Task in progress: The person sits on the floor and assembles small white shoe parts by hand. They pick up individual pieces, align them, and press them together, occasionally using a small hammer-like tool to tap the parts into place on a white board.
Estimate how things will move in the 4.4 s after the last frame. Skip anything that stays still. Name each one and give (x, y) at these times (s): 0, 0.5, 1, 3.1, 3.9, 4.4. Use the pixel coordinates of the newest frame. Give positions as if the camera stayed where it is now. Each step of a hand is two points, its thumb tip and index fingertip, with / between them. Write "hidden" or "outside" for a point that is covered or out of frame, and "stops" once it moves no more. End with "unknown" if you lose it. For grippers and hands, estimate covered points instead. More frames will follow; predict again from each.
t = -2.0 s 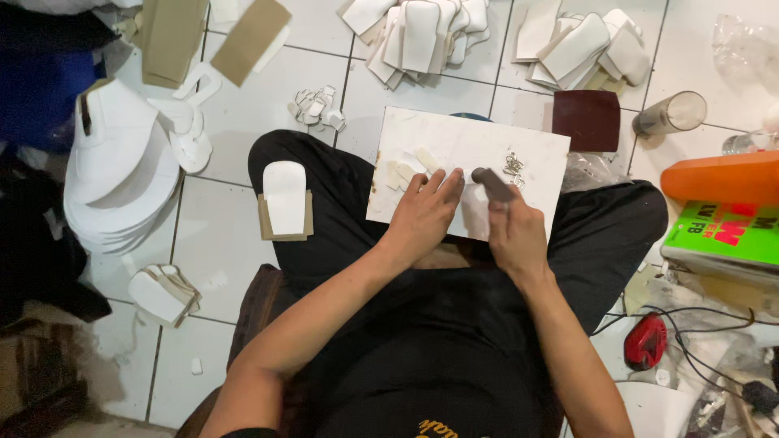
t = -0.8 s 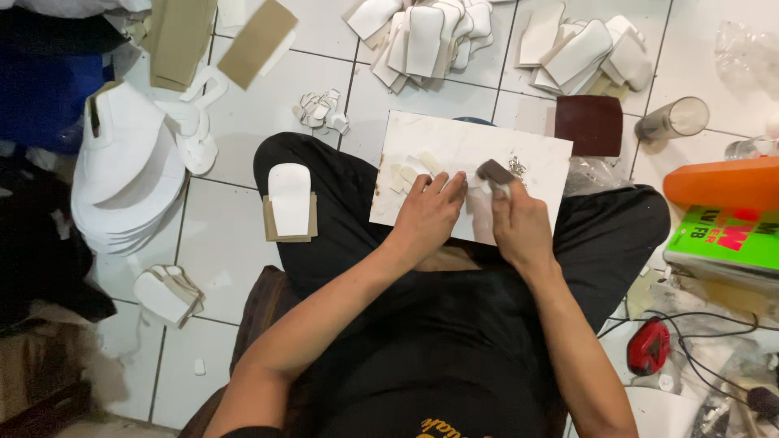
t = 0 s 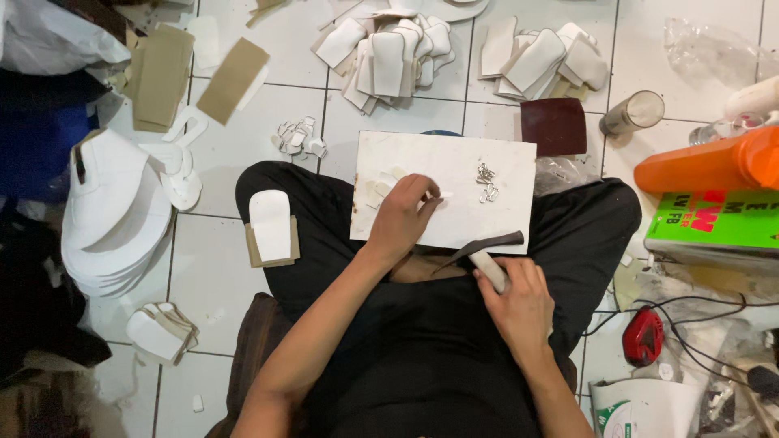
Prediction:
small hammer with white handle: (486, 259) (500, 251) stops
small white folded tab with ring: (442, 196) (451, 261) (440, 257) hidden hidden hidden
small white strap tab: hidden hidden hidden (406, 169) (544, 261) (514, 262)
left hand: (439, 204)/(436, 198) (438, 252)/(423, 241) (437, 256)/(434, 250) outside (472, 203)/(479, 200) (480, 254)/(478, 233)
right hand: (476, 274)/(494, 263) (460, 260)/(462, 251) (447, 262)/(450, 256) (415, 177)/(421, 174) (543, 263)/(562, 243) (502, 258)/(504, 244)

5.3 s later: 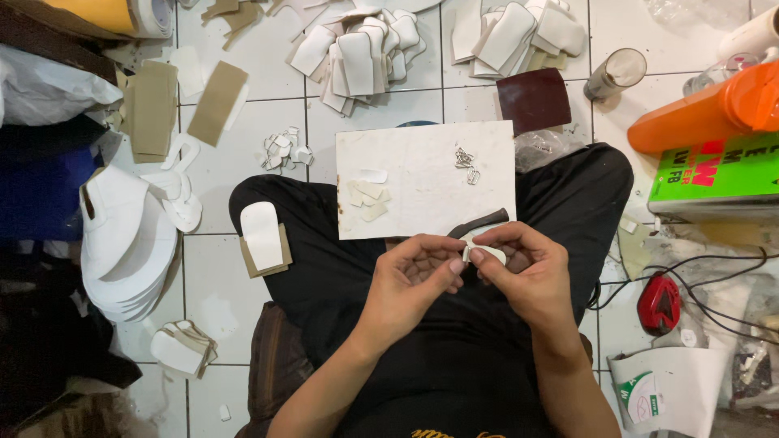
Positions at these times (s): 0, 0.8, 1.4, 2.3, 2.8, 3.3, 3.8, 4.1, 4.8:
small white strap tab: (487, 254) (488, 271) (482, 270) (467, 263) (468, 273) (467, 278) (459, 266) stops
small metal ring: (465, 257) (477, 275) (469, 274) (459, 268) (458, 276) (454, 279) (444, 265) (443, 263) hidden
left hand: (463, 266)/(463, 248) (481, 290)/(479, 256) (477, 288)/(474, 254) (457, 280)/(456, 263) (454, 282)/(454, 273) (452, 284)/(451, 280) (440, 267)/(444, 264) (445, 271)/(445, 261) (439, 267)/(443, 258)
right hand: (472, 254)/(479, 240) (486, 270)/(484, 259) (484, 268)/(478, 257) (465, 279)/(474, 271) (464, 289)/(471, 284) (463, 289)/(484, 287) (458, 271)/(494, 259) (456, 270)/(483, 254) (456, 271)/(483, 260)

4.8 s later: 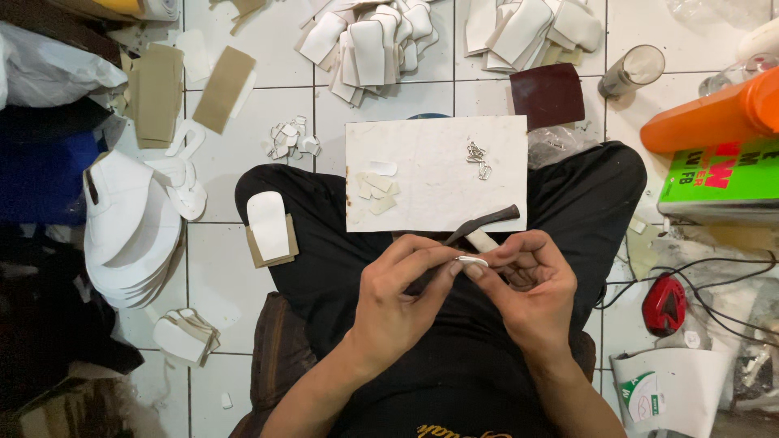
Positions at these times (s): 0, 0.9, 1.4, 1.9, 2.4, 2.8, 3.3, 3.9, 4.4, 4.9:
small hammer with white handle: (480, 232) (480, 232) (480, 232) (480, 232) (473, 230) (479, 200) (451, 186) (449, 188) (448, 188) (459, 199)
small white strap tab: (471, 260) (460, 250) (455, 245) (436, 209) (444, 189) (449, 192) (446, 190) stops
left hand: (456, 262)/(461, 254) (452, 251)/(454, 251) (448, 250)/(445, 251) (433, 214)/(432, 207) (442, 191)/(439, 191) (440, 190)/(430, 203) (438, 188)/(431, 200) stops
right hand: (470, 267)/(498, 256) (463, 256)/(478, 224) (450, 253)/(467, 202) (442, 212)/(460, 181) (472, 256)/(487, 233) (486, 215)/(478, 212) (463, 195)/(463, 208) (464, 199)/(465, 209) (458, 195)/(458, 207) (467, 207)/(468, 221)

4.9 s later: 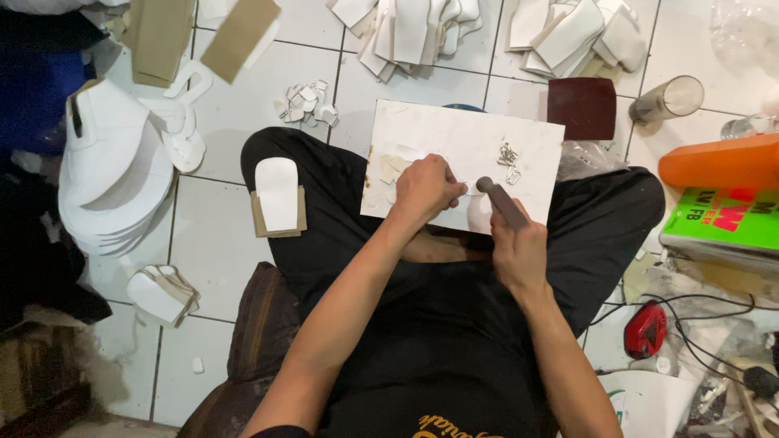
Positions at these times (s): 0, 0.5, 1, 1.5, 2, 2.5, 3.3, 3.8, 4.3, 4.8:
small hammer with white handle: (504, 204) (494, 203) (497, 192) (507, 206) (501, 197) (510, 245) (507, 237) stops
small white strap tab: (471, 190) (458, 190) (459, 189) (459, 190) (460, 189) (460, 187) (482, 279) (476, 277) (455, 280) (440, 243)
left hand: (461, 187)/(455, 199) (460, 200)/(462, 187) (463, 201)/(463, 186) (463, 201)/(463, 186) (464, 202)/(465, 186) (451, 199)/(455, 198) (476, 287)/(473, 275) (473, 275)/(476, 264) (465, 285)/(464, 278) (450, 245)/(451, 248)
right hand: (498, 212)/(494, 225) (494, 211)/(493, 222) (495, 198)/(493, 207) (493, 206)/(491, 220) (496, 209)/(492, 224) (500, 255)/(519, 246) (484, 276)/(486, 269) (483, 276)/(481, 274) (475, 275)/(473, 272) (466, 258)/(467, 255)

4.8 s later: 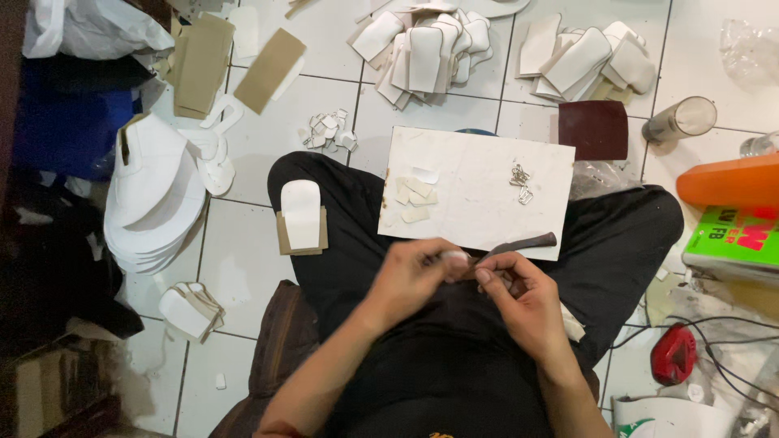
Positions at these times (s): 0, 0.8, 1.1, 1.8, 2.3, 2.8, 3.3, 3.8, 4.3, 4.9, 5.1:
small white strap tab: (424, 175) (424, 175) (424, 175) (429, 180) (463, 193) (500, 267) (508, 293) (543, 278) (537, 290) (536, 306) (534, 307)
small metal ring: hidden hidden hidden (530, 194) (526, 205) (517, 237) (506, 277) (507, 279) (511, 272) (525, 292) (525, 296)
left hand: (464, 261)/(466, 264) (324, 131)/(321, 130) (311, 126)/(310, 120) (423, 182)/(425, 177) (466, 201)/(463, 195) (501, 275)/(492, 268) (509, 291)/(503, 278) (502, 276)/(502, 276) (499, 280)/(495, 273) (518, 314)/(514, 302) (516, 313)/(511, 301)
right hand: (481, 274)/(482, 271) (504, 274)/(501, 274) (511, 275)/(509, 274) (527, 201)/(537, 191) (526, 213)/(525, 203) (508, 268)/(501, 255) (510, 269)/(508, 265) (566, 265)/(562, 265) (547, 303)/(568, 307) (530, 320)/(550, 328) (529, 322)/(546, 324)

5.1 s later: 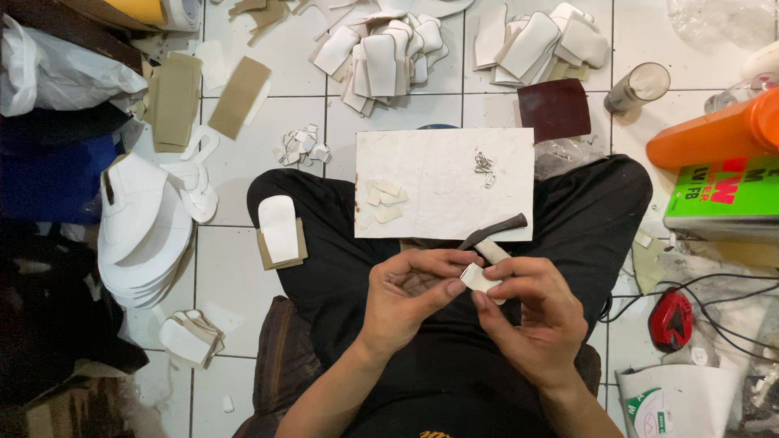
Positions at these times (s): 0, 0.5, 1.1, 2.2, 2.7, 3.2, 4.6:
small white strap tab: (480, 280) (487, 288) (486, 291) (478, 287) (467, 275) (469, 264) (468, 280)
small metal ring: (467, 270) (471, 283) (473, 289) (472, 288) (458, 279) (459, 273) (453, 282)
left hand: (462, 288)/(454, 277) (467, 301)/(466, 268) (471, 304)/(474, 271) (459, 286)/(464, 276) (457, 285)/(459, 270) (456, 281)/(455, 270) (452, 286)/(449, 283)
right hand: (478, 296)/(493, 295) (483, 299)/(496, 286) (484, 302)/(497, 290) (472, 296)/(489, 274) (465, 282)/(484, 271) (453, 287)/(464, 276) (464, 288)/(488, 260)

